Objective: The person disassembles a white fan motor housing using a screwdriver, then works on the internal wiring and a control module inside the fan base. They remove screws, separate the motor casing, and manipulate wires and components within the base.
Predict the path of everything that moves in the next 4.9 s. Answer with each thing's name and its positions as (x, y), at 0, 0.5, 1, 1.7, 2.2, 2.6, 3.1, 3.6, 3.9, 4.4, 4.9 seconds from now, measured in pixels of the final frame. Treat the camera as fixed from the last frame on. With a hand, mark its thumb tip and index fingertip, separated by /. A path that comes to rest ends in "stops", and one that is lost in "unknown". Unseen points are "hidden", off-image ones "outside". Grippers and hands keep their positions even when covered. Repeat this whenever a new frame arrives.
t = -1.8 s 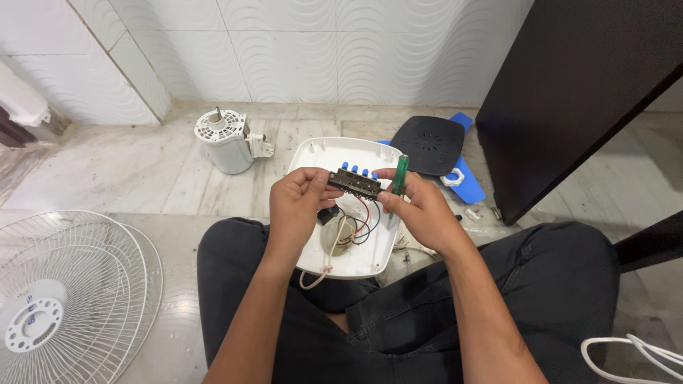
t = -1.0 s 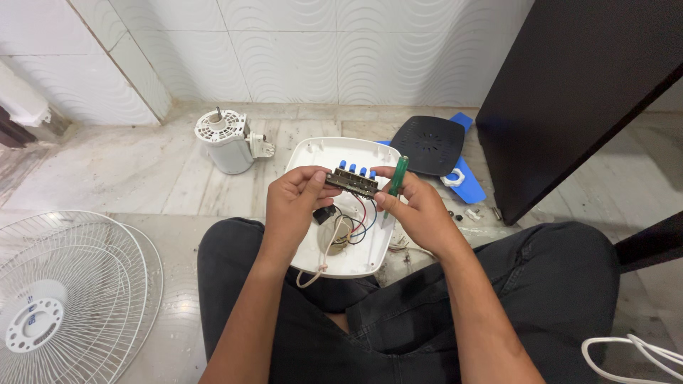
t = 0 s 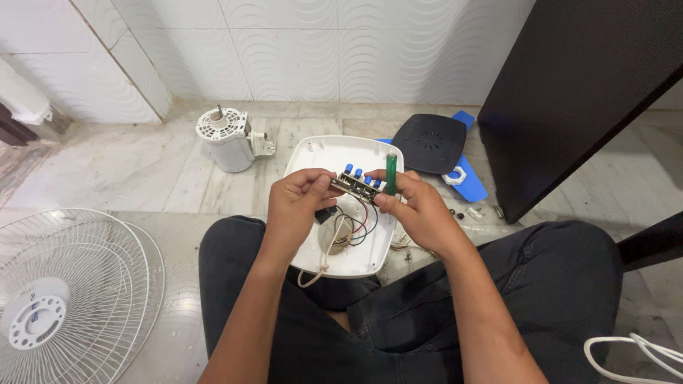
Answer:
green-handled screwdriver: (391, 181) (385, 182) (375, 181) (367, 185) (399, 174) (392, 177) (389, 178) (388, 177) (393, 175) stops
left hand: (326, 177)/(335, 175) (323, 176)/(332, 172) (331, 180)/(335, 168) (330, 182)/(334, 169) (325, 179)/(329, 167) (331, 183)/(337, 172) (336, 185)/(341, 173) (334, 184)/(338, 171) (331, 182)/(335, 170) (327, 191)/(325, 175) (328, 195)/(329, 174)
right hand: (373, 200)/(367, 178) (371, 202)/(365, 171) (364, 201)/(362, 174) (365, 197)/(359, 172) (367, 197)/(380, 162) (361, 207)/(365, 178) (358, 213)/(356, 172) (357, 214)/(359, 166) (359, 209)/(369, 175) (366, 208)/(369, 175) (367, 207)/(378, 188)

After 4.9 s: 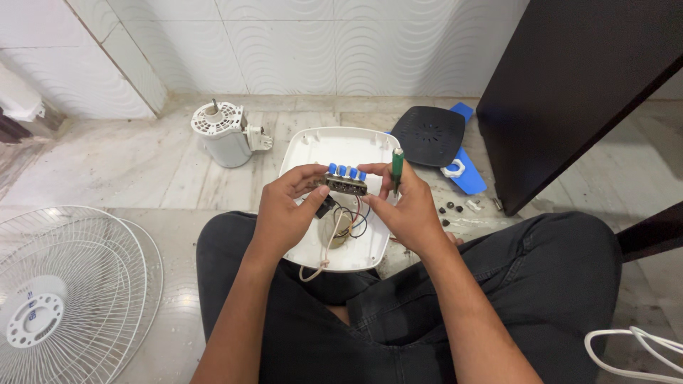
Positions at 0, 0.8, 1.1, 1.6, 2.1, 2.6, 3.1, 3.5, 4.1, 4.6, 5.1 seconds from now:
switch module with blue buttons: (345, 181) (344, 180) (343, 181) (343, 180) (345, 182) (341, 182) (357, 195) (353, 189) stops
white plastic fan base: (337, 199) (337, 199) (337, 199) (337, 199) (337, 199) (342, 207) (351, 213) stops
left hand: (327, 190)/(327, 168) (328, 191)/(325, 168) (325, 187)/(324, 168) (323, 186)/(316, 182) (327, 193)/(322, 192) (325, 192)/(320, 184) (338, 198)/(338, 180) (333, 191)/(334, 177) stops
right hand: (367, 201)/(378, 182) (366, 199)/(387, 186) (365, 200)/(367, 166) (365, 201)/(367, 170) (366, 197)/(369, 161) (370, 199)/(386, 176) (373, 215)/(376, 179) (371, 214)/(371, 177) (374, 207)/(397, 197) stops

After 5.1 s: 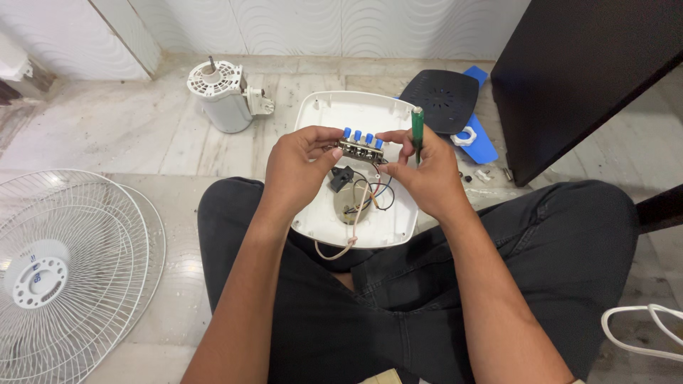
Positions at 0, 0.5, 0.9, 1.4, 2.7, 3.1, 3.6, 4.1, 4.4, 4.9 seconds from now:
green-handled screwdriver: (417, 135) (418, 136) (415, 137) (401, 136) (404, 136) stops
right hand: (380, 169)/(409, 156) (382, 173)/(388, 148) (382, 171)/(381, 137) (382, 169)/(379, 126) (382, 169)/(380, 137) (383, 169)/(380, 135) (384, 166)/(380, 130) (385, 166)/(381, 131) stops

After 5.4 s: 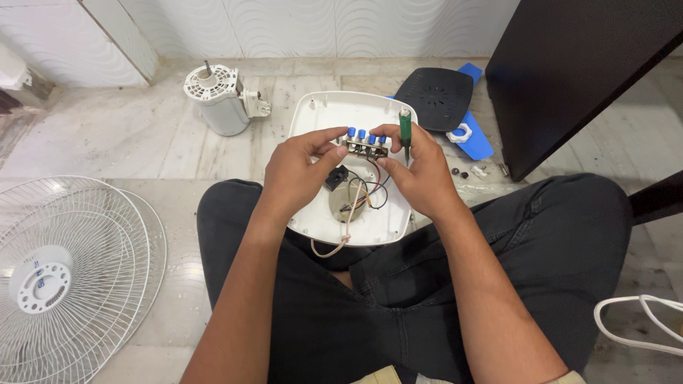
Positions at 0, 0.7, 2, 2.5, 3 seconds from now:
left hand: (345, 152)/(345, 131) (345, 150)/(340, 138) (346, 155)/(339, 144) (344, 152)/(344, 140) (344, 155)/(338, 144)
right hand: (379, 167)/(376, 135) (376, 164)/(395, 148) (377, 170)/(376, 136) stops

